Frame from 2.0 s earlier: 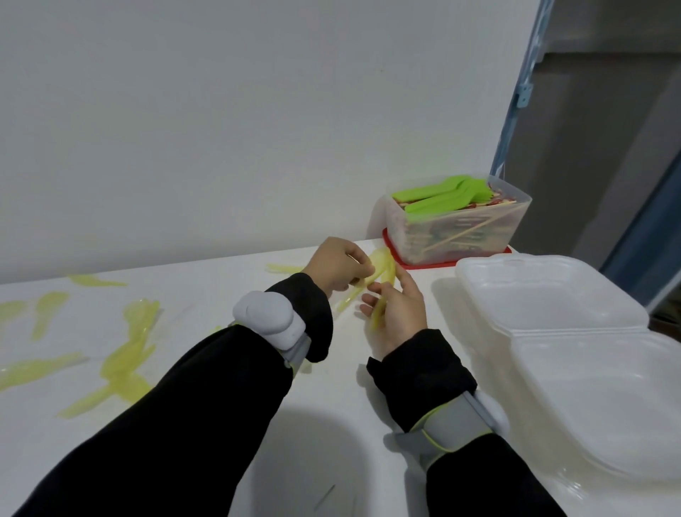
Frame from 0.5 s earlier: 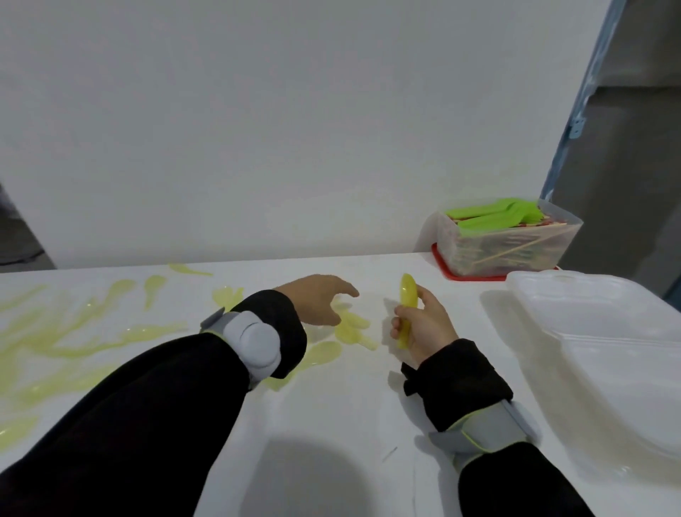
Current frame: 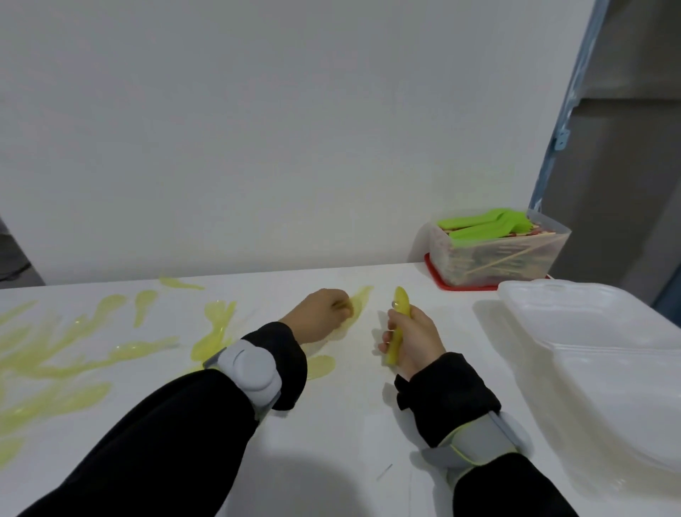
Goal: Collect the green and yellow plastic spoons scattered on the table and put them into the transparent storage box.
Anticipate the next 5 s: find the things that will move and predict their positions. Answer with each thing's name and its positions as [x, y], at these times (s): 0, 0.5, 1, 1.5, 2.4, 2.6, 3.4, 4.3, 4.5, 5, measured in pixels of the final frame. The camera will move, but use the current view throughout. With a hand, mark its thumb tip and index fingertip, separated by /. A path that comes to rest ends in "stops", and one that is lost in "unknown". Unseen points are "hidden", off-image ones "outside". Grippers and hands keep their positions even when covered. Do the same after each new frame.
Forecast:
stack of yellow plastic spoons: [398, 325] [391, 324] [382, 324] [377, 328] [357, 321] [356, 332] [349, 339] [342, 341] [299, 324] [265, 335]
left hand: [344, 310]/[345, 318] [368, 308]/[382, 306] [378, 304]/[365, 303] [341, 281]/[345, 265] [293, 311]/[284, 304] [304, 364]/[284, 349] [329, 335]/[332, 347] [270, 330]/[286, 308] [211, 361]/[216, 358] [218, 351]/[212, 346]
right hand: [388, 314]/[389, 313] [384, 313]/[376, 307] [365, 334]/[364, 308] [367, 330]/[367, 320] [340, 324]/[340, 310] [339, 328]/[339, 319] [323, 325]/[328, 326] [318, 329]/[325, 334] [297, 342]/[295, 338] [258, 351]/[270, 339]

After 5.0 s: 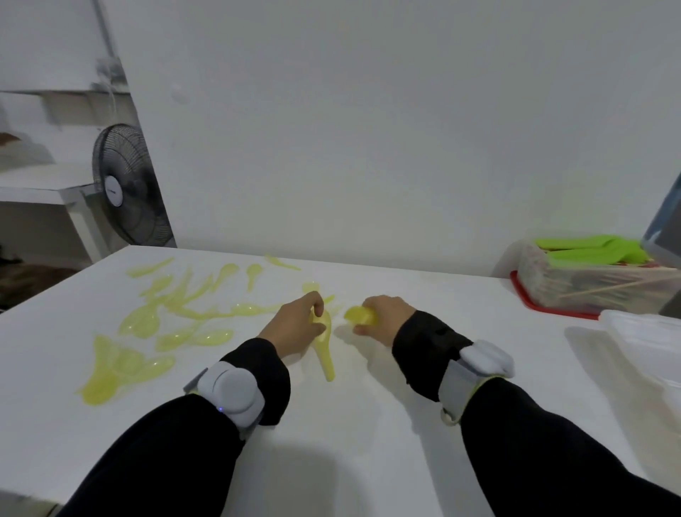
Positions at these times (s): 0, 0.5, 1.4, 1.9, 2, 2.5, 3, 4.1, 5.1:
stack of yellow plastic spoons: [361, 316] [402, 321] [427, 313] [368, 302] [361, 302] [369, 302] [357, 299] [316, 277] [432, 282]
yellow plastic spoon: [281, 262] [281, 262] [281, 262] [281, 262] [281, 262] [281, 262] [281, 262] [281, 262] [447, 257]
left hand: [321, 321]/[318, 316] [384, 300]/[367, 268] [412, 300]/[420, 312] [313, 304]/[315, 292] [310, 297]/[318, 287] [342, 300]/[366, 293] [341, 293]/[352, 289] [254, 249]/[257, 253] [440, 251]/[459, 246]
right hand: [354, 328]/[363, 320] [388, 295]/[369, 308] [411, 289]/[394, 301] [356, 301]/[357, 301] [353, 295]/[355, 299] [360, 293]/[360, 298] [357, 287]/[353, 289] [323, 271]/[317, 277] [433, 275]/[423, 268]

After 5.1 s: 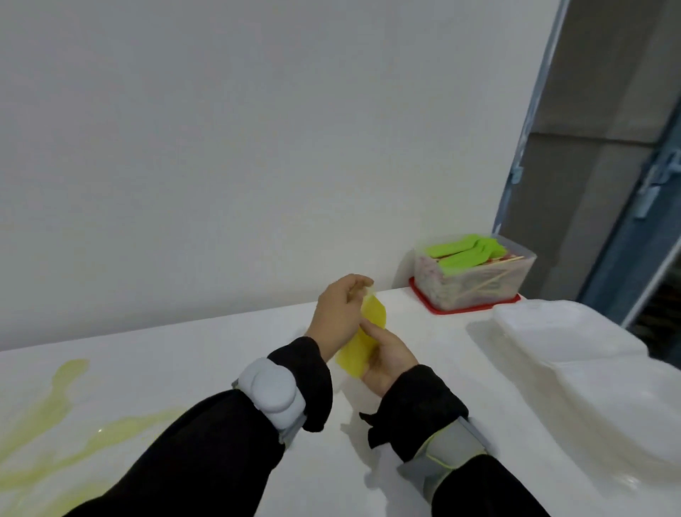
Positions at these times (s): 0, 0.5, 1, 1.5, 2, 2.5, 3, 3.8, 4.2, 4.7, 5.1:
stack of yellow plastic spoons: [362, 336] [471, 304] [500, 282] [480, 235] [456, 231] [418, 262] [408, 272] [399, 272] stops
left hand: [356, 291]/[373, 281] [451, 274]/[463, 279] [496, 250]/[504, 251] [472, 236]/[486, 248] [451, 237]/[447, 229] [397, 269]/[395, 264] [407, 287]/[390, 269] [317, 326]/[316, 318] [84, 417]/[95, 406] [55, 430]/[84, 407] [47, 417]/[28, 426]
right hand: [355, 318]/[342, 311] [454, 296]/[443, 280] [488, 257]/[475, 258] [465, 247]/[466, 249] [464, 276]/[453, 278] [434, 261]/[430, 261] [415, 275]/[401, 258] [336, 334]/[323, 328] [172, 429]/[172, 403] [148, 421]/[141, 403] [110, 440]/[106, 412]

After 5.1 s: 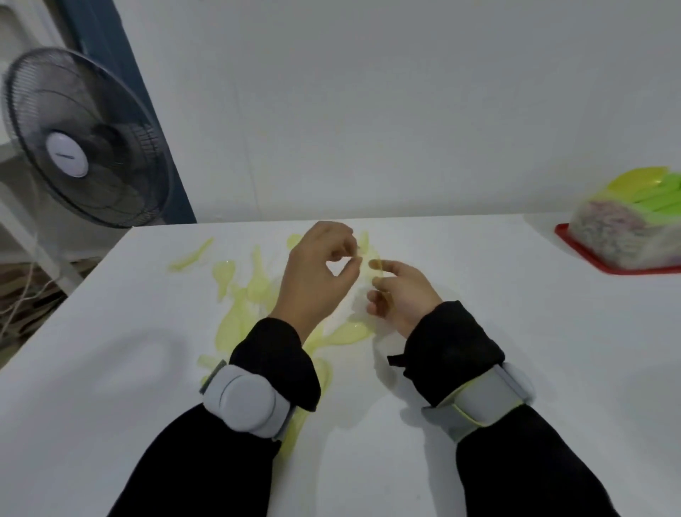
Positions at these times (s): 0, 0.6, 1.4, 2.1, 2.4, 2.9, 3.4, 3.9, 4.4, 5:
stack of yellow plastic spoons: [377, 275] [382, 281] [373, 265] [339, 278] [363, 262] [413, 263] [374, 273] [365, 279] [355, 287] [358, 301]
yellow plastic spoon: [340, 336] [340, 336] [333, 250] [324, 273] [351, 262] [380, 252] [349, 261] hidden hidden hidden
left hand: [356, 256]/[359, 257] [338, 288]/[362, 280] [332, 272]/[333, 269] [336, 275]/[335, 277] [351, 270]/[350, 285] [359, 272]/[367, 264] [350, 273]/[355, 287] [362, 295]/[377, 294] [359, 290]/[365, 288] [238, 414]/[270, 397]
right hand: [374, 291]/[364, 269] [379, 269]/[372, 261] [363, 271]/[359, 248] [328, 293]/[319, 257] [361, 269]/[352, 243] [399, 275]/[399, 249] [365, 270]/[353, 257] [366, 259]/[346, 250] [336, 282]/[337, 244] [347, 294]/[330, 274]

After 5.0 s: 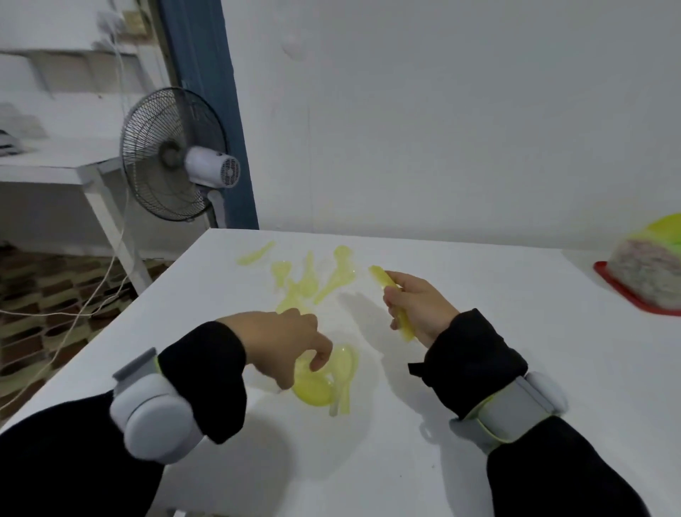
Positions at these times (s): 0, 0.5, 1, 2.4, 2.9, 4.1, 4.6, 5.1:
stack of yellow plastic spoons: [394, 302] [351, 325] [392, 311] [403, 311] [401, 297] [398, 294] [426, 282] [416, 279]
small bunch of nested yellow spoons: [311, 384] [314, 357] [361, 311] [390, 293] hidden hidden hidden hidden
left hand: [288, 375]/[314, 367] [301, 364]/[303, 360] [352, 316]/[356, 320] [382, 294]/[393, 290] [390, 290]/[409, 290] [323, 278]/[322, 289] [355, 295]/[358, 294] [387, 281]/[391, 284]
right hand: [384, 294]/[371, 277] [343, 354]/[361, 339] [365, 291]/[357, 307] [405, 278]/[383, 302] [400, 285]/[380, 284] [383, 273]/[387, 284] [413, 266]/[415, 270] [403, 270]/[398, 268]

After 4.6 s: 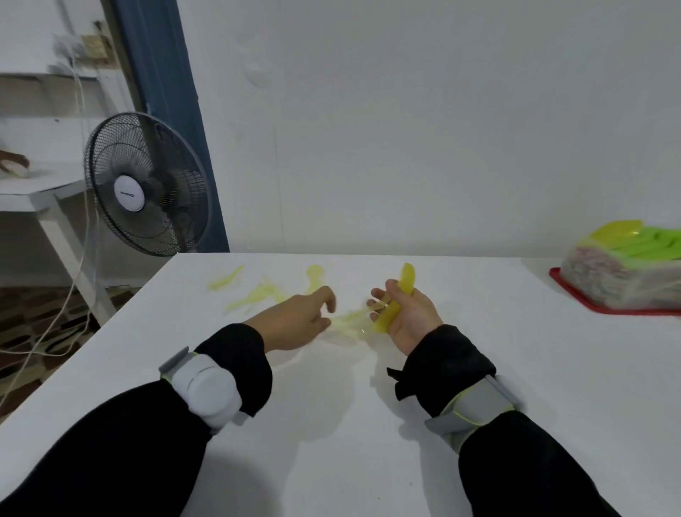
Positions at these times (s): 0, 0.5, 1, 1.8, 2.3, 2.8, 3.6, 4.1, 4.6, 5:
stack of yellow plastic spoons: [396, 298] [386, 295] [394, 291] [387, 297] [381, 299] [379, 295] [382, 294] [366, 298] [364, 296] [369, 299]
yellow plastic spoon: [315, 277] [315, 277] [315, 277] [315, 277] [315, 277] [315, 277] [376, 273] hidden hidden hidden
left hand: [328, 316]/[331, 314] [359, 299]/[363, 302] [368, 291]/[379, 300] [380, 292]/[384, 302] [300, 291]/[304, 286] [365, 290]/[378, 287] [362, 289]/[367, 274] [310, 265]/[311, 267] [274, 292]/[268, 289] [331, 288]/[328, 284]
right hand: [383, 283]/[385, 287] [374, 287]/[368, 286] [377, 274]/[367, 282] [381, 273]/[360, 290] [369, 283]/[371, 294] [371, 282]/[358, 283] [374, 283]/[369, 286] [356, 297]/[358, 290] [352, 299]/[357, 291] [357, 292]/[359, 293]

